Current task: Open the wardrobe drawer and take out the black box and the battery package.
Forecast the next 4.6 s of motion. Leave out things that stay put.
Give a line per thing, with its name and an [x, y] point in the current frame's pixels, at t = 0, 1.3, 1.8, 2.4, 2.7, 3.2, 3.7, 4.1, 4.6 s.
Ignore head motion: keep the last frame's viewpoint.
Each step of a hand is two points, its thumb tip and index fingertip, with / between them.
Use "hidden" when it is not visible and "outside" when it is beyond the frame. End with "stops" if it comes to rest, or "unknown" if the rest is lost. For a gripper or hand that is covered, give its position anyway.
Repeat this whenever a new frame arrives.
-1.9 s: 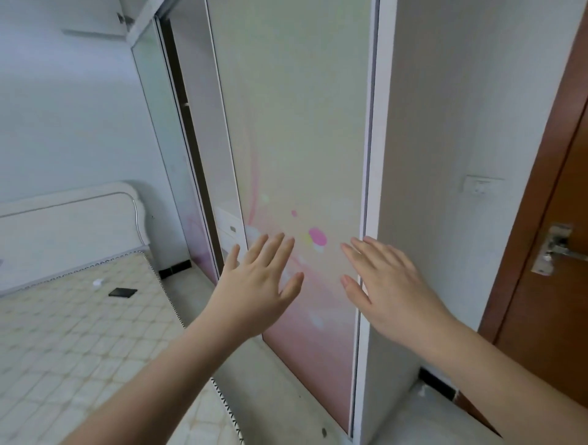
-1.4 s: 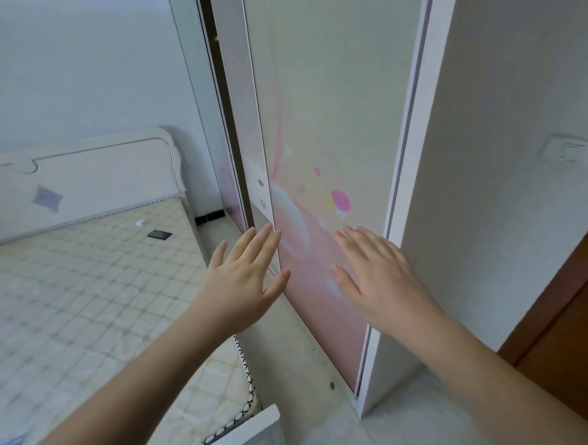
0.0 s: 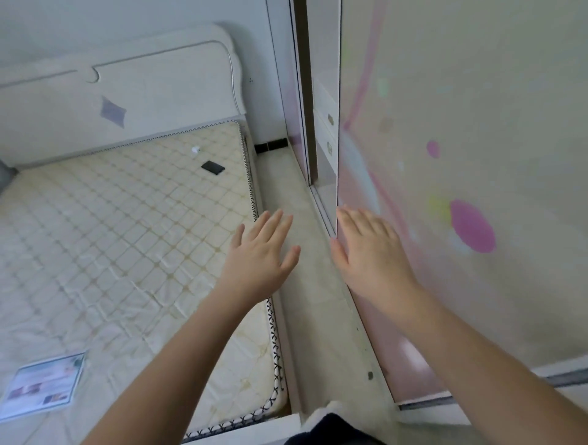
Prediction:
left hand: [298, 244]/[290, 210] [244, 103]/[241, 96] [239, 77]/[237, 73] [268, 66]/[270, 65] [303, 62]/[309, 55] [331, 62]/[342, 54] [322, 75]/[335, 70] [315, 94]/[323, 94] [324, 108]/[329, 113]
right hand: [335, 238]/[343, 214] [261, 110]/[266, 104] [253, 82]/[257, 77] [281, 62]/[289, 59] [313, 50]/[324, 48] [338, 58]/[352, 61] [328, 71]/[341, 72] [317, 95]/[323, 99] [328, 120]/[335, 127]

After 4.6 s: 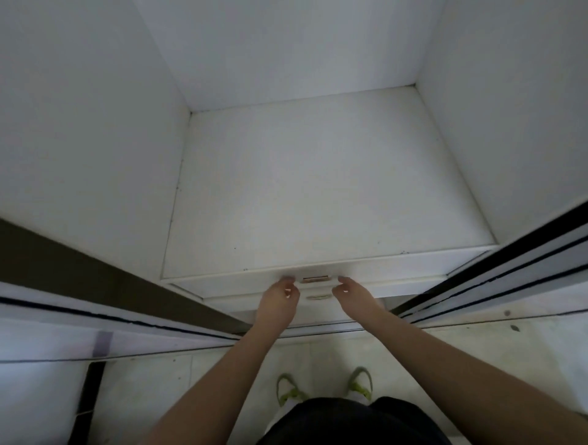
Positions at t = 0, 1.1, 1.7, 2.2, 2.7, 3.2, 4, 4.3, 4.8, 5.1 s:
white wardrobe drawer: [316, 278] [317, 285] [328, 296] [328, 307] [332, 334] stops
black box (outer sleeve): hidden hidden [277, 309] [277, 309] [277, 309] [314, 308] [327, 297] [327, 309] [345, 333] [321, 358]
green battery package: hidden hidden [326, 304] [326, 304] [326, 304] [359, 302] [362, 291] [365, 296] [382, 316] [362, 336]
left hand: [293, 286]/[295, 279] [304, 291]/[305, 303] [289, 290]/[289, 281] [295, 313]/[288, 323] [291, 319]/[294, 329] [318, 306]/[286, 300] [319, 315]/[292, 305] [319, 321]/[296, 311] [321, 316]/[309, 309] [314, 319]/[306, 311]
right hand: [336, 288]/[338, 278] [329, 291]/[326, 301] [337, 328]/[338, 336] [348, 294]/[350, 284] [360, 326]/[367, 317] [348, 310]/[373, 302] [342, 312]/[366, 305] [348, 316]/[360, 305] [349, 317]/[352, 316] [340, 315]/[341, 316]

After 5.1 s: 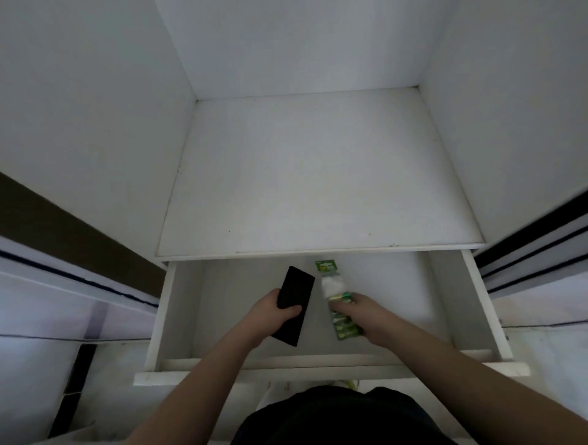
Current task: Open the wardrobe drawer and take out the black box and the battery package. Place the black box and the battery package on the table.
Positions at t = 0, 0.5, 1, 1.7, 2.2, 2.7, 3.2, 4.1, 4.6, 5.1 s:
black box (outer sleeve): [293, 306] [185, 331] [351, 342] outside hidden outside outside hidden outside hidden
green battery package: [337, 299] [253, 327] [425, 432] hidden hidden hidden hidden hidden hidden hidden
left hand: [302, 305]/[295, 297] [299, 306]/[296, 292] [371, 309]/[374, 293] outside outside outside outside outside outside outside
right hand: [328, 302]/[329, 304] [340, 288]/[337, 301] [440, 337]/[424, 344] outside outside outside outside outside outside unknown

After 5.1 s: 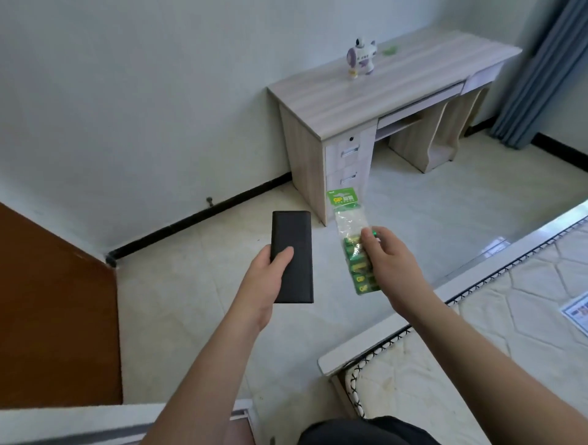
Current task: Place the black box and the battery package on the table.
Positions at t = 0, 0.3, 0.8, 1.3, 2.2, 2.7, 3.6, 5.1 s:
black box (outer sleeve): [292, 257] [323, 218] [316, 171] [333, 137] [334, 36] outside [421, 7] [397, 45]
green battery package: [354, 240] [379, 211] [370, 171] [365, 140] [373, 41] outside outside [421, 25]
left hand: [290, 246]/[294, 242] [322, 208]/[326, 205] [317, 162]/[324, 162] [334, 125]/[343, 130] [337, 19]/[347, 28] outside outside/[429, 3] [396, 42]/[396, 43]
right hand: [366, 227]/[357, 234] [392, 200]/[382, 207] [384, 166]/[375, 173] [391, 142]/[373, 157] [398, 27]/[385, 42] outside outside [424, 24]/[418, 31]

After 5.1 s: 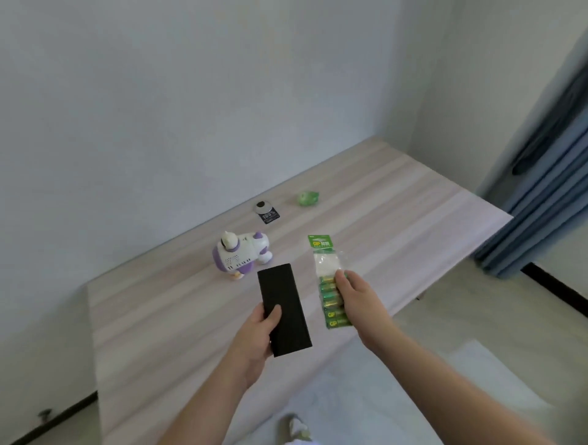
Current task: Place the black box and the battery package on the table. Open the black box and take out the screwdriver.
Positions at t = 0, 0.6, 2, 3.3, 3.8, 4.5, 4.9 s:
black box (outer sleeve): [284, 309] [260, 323] [281, 312] [243, 293] [247, 290] stops
green battery package: [330, 281] [296, 292] [295, 268] stops
black screwdriver bit tray: hidden hidden hidden hidden [280, 268] [278, 267] [278, 254]
left hand: [280, 305]/[284, 298] [257, 321]/[256, 319] [279, 312]/[271, 311] [227, 299]/[216, 297] [227, 299]/[224, 299] [230, 287]/[224, 297] [245, 295]/[238, 299]
right hand: [339, 271]/[328, 278] [300, 288]/[300, 296] [316, 273]/[320, 269] [264, 280]/[260, 274] [265, 272]/[266, 270] [265, 272]/[269, 267] [266, 258]/[261, 266]

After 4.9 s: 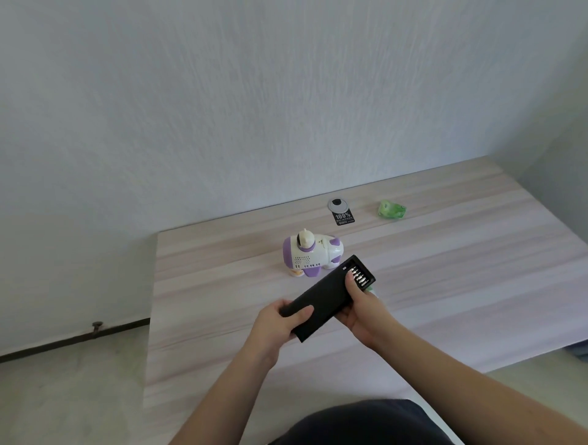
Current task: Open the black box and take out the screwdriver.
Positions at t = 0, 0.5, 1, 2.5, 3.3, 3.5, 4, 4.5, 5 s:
black box (outer sleeve): [317, 305] [324, 313] [324, 319] [307, 348] [275, 351] [274, 348] [264, 345] stops
black screwdriver bit tray: [358, 275] [350, 276] [344, 275] [330, 280] [329, 305] [332, 322] [327, 339] [312, 338] [293, 339]
left hand: [313, 309]/[303, 309] [319, 301]/[315, 311] [321, 304]/[323, 314] [315, 308]/[318, 307] [274, 320]/[272, 321] [265, 335]/[264, 317] [261, 333]/[250, 314] [274, 358]/[263, 332] [279, 365]/[267, 335]
right hand: [345, 275]/[334, 280] [333, 285]/[331, 282] [336, 280]/[329, 281] [330, 281]/[321, 282] [330, 301]/[324, 296] [331, 319]/[325, 314] [329, 343]/[328, 339] [316, 338]/[321, 330] [305, 338]/[309, 332]

